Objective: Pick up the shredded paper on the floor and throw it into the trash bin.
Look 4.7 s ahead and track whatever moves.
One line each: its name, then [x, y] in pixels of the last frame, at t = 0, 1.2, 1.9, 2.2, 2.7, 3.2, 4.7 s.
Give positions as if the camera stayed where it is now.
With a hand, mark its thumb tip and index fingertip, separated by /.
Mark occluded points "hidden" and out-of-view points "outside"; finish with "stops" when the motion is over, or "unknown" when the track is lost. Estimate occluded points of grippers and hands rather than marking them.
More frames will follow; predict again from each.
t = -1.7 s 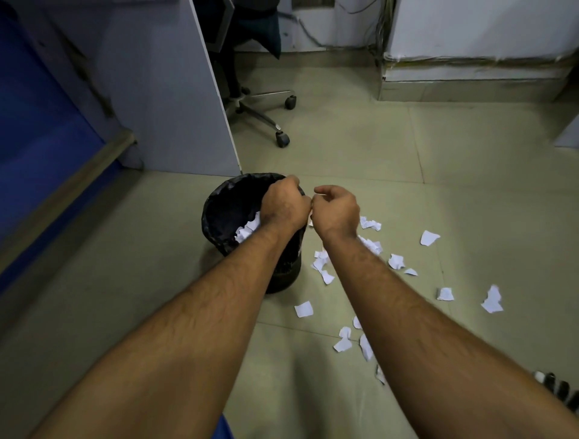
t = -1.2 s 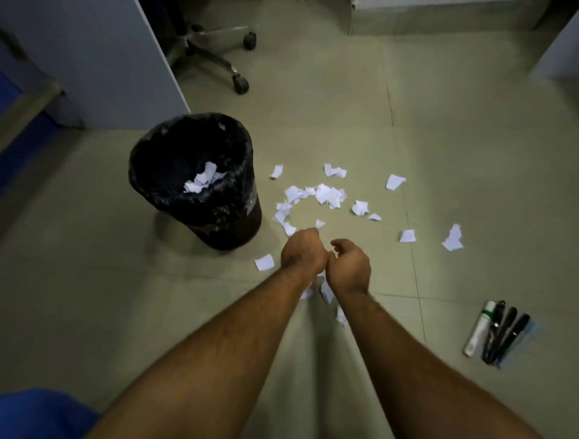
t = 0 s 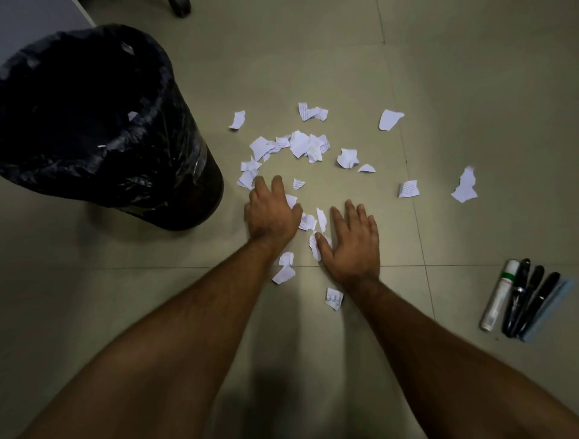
bunch of white paper scraps: [291, 158] [317, 157] [330, 153] [360, 164] [373, 169] [343, 163] [349, 200]
left hand: [295, 204]/[274, 177] [285, 140]/[267, 131] [327, 127]/[313, 112] [361, 156]/[356, 150] [369, 178]/[365, 174] [412, 149]/[395, 127] [349, 174]/[346, 157]
right hand: [320, 235]/[337, 211] [326, 212]/[354, 185] [326, 210]/[354, 184] [323, 210]/[353, 181] [383, 220]/[405, 205] [381, 216]/[403, 200] [374, 225]/[391, 200]

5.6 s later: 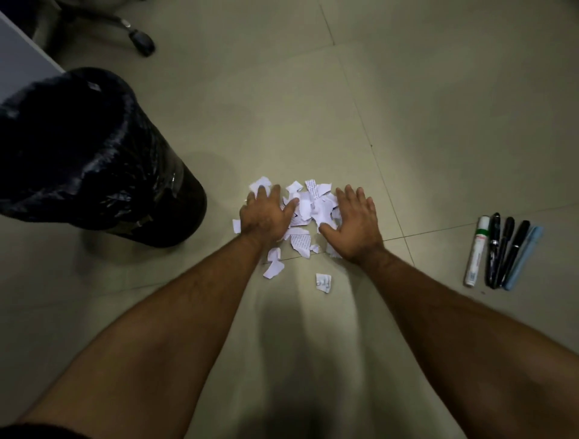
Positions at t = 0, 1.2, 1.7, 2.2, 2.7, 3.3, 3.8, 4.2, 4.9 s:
bunch of white paper scraps: [306, 213] [308, 235] [300, 204] [224, 105] [104, 106] [103, 171] [103, 171] [103, 171] hidden
bunch of white paper scraps: hidden hidden [302, 258] [302, 258] [302, 258] [302, 258] [302, 258] [302, 258] [319, 252]
left hand: [292, 202]/[274, 191] [309, 243]/[305, 240] [273, 218]/[281, 205] [170, 108]/[171, 93] [9, 108]/[23, 109] [67, 130]/[35, 97] [149, 109]/[165, 92] [277, 202]/[280, 183] [314, 259]/[313, 237]
right hand: [322, 221]/[341, 191] [315, 246]/[313, 234] [315, 221]/[311, 213] [208, 106]/[199, 94] [6, 86]/[35, 98] [71, 75]/[64, 61] [190, 84]/[186, 73] [309, 178]/[305, 172] [331, 259]/[345, 237]

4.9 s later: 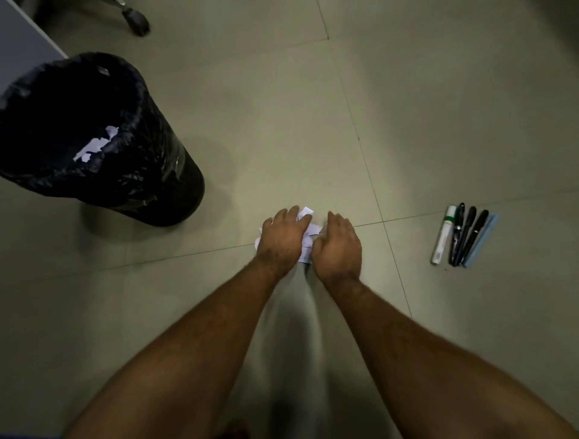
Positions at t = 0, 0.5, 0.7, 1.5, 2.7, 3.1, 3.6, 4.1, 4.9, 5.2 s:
bunch of white paper scraps: [308, 235] [298, 234] [301, 238] [306, 258] [36, 82] [33, 136] [33, 136] hidden hidden hidden
few white paper scraps: hidden hidden hidden hidden [297, 278] [297, 278] [297, 278] [303, 255] [314, 273] [315, 276]
left hand: [303, 239]/[304, 220] [280, 234]/[278, 200] [306, 256]/[291, 213] [297, 269]/[295, 262] [45, 102]/[48, 101] [56, 106]/[66, 87] [238, 169]/[247, 153] [296, 305]/[296, 253] [307, 298]/[310, 267] [301, 296]/[306, 282]
right hand: [319, 239]/[332, 220] [309, 244]/[318, 207] [299, 258]/[306, 215] [315, 261]/[309, 262] [74, 84]/[91, 88] [91, 78]/[92, 66] [261, 149]/[255, 139] [316, 291]/[311, 250] [322, 278]/[317, 253] [319, 286]/[313, 254]

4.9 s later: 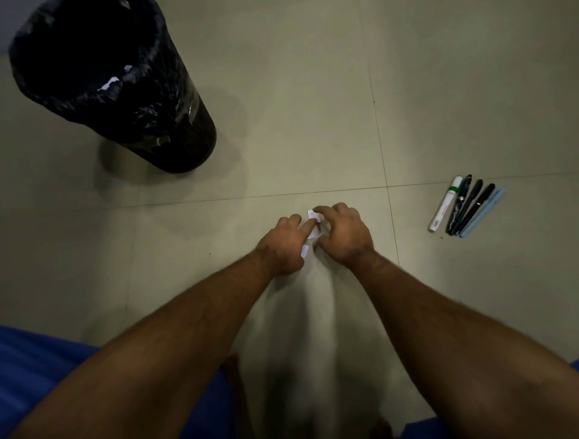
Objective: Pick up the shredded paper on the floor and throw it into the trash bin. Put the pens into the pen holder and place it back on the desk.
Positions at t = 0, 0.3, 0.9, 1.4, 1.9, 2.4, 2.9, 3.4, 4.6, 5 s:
few white paper scraps: [313, 228] [314, 231] [306, 235] [286, 189] [127, 11] [21, 145] [21, 145] [21, 145] [21, 145] hidden
black lined trash bin: [118, 81] [118, 81] [118, 81] [118, 81] [118, 81] [110, 77] [47, 108] outside hidden hidden
left hand: [304, 250]/[310, 222] [298, 248]/[304, 236] [298, 231]/[294, 226] [273, 181]/[273, 180] outside [71, 85]/[51, 68] [39, 139]/[14, 136] outside unknown
right hand: [320, 232]/[318, 210] [316, 241]/[314, 211] [319, 235]/[315, 233] [296, 184]/[299, 187] [109, 5]/[116, 15] [116, 52]/[126, 30] [60, 96]/[76, 79] outside/[4, 98] unknown

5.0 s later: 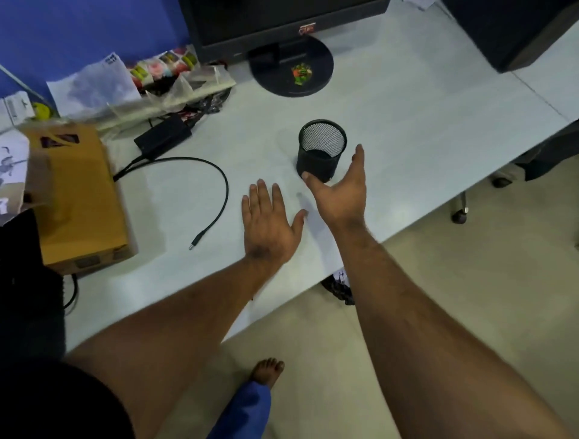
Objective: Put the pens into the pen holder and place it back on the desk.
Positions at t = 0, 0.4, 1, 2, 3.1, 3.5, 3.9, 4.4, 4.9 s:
black mesh pen holder: [320, 150] [318, 148] [470, 326] outside outside outside outside outside outside
left hand: [301, 211]/[271, 190] [299, 210]/[270, 188] [410, 327]/[409, 322] outside outside outside outside outside outside
right hand: [306, 173]/[358, 149] [294, 155]/[336, 137] [447, 330]/[495, 329] outside outside outside outside outside outside

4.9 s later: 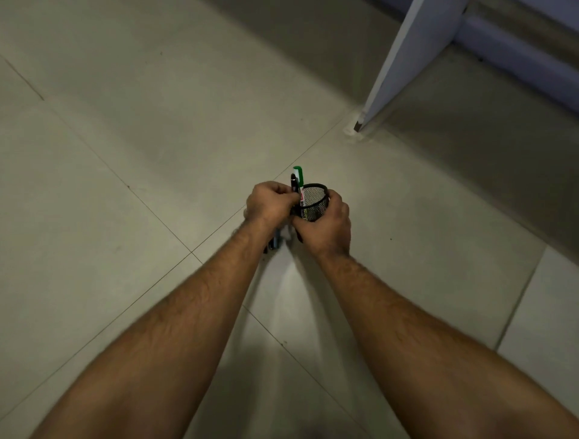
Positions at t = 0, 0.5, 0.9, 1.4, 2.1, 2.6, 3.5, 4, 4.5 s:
black mesh pen holder: [310, 205] [305, 208] [304, 206] [311, 198] [314, 212] [308, 206] [316, 214] [302, 207] [296, 184]
glossy black pen: [295, 197] [306, 187] stops
slim black pen: [261, 220] [261, 220] [261, 199] [298, 183] [318, 186] stops
black pen with metal band: [267, 213] [267, 213] [267, 213] [267, 213] [271, 206] [293, 155] [321, 186] stops
light blue pen: [276, 240] [276, 240] [276, 240] [276, 240] [276, 240] [276, 240] [277, 198] [301, 146] [302, 166]
left hand: [301, 192]/[298, 193] [265, 211]/[259, 215] [264, 197]/[257, 201] [302, 190]/[300, 188] [275, 205]/[266, 210] [294, 163]/[292, 157] [277, 205]/[270, 204] [297, 158]/[298, 153] [271, 166]/[276, 158]
right hand: [293, 213]/[327, 190] [287, 216]/[324, 193] [287, 214]/[322, 192] [289, 209]/[321, 182] [295, 219]/[329, 195] [290, 214]/[321, 190] [298, 220]/[332, 197] [277, 213]/[309, 189] [272, 193]/[302, 164]

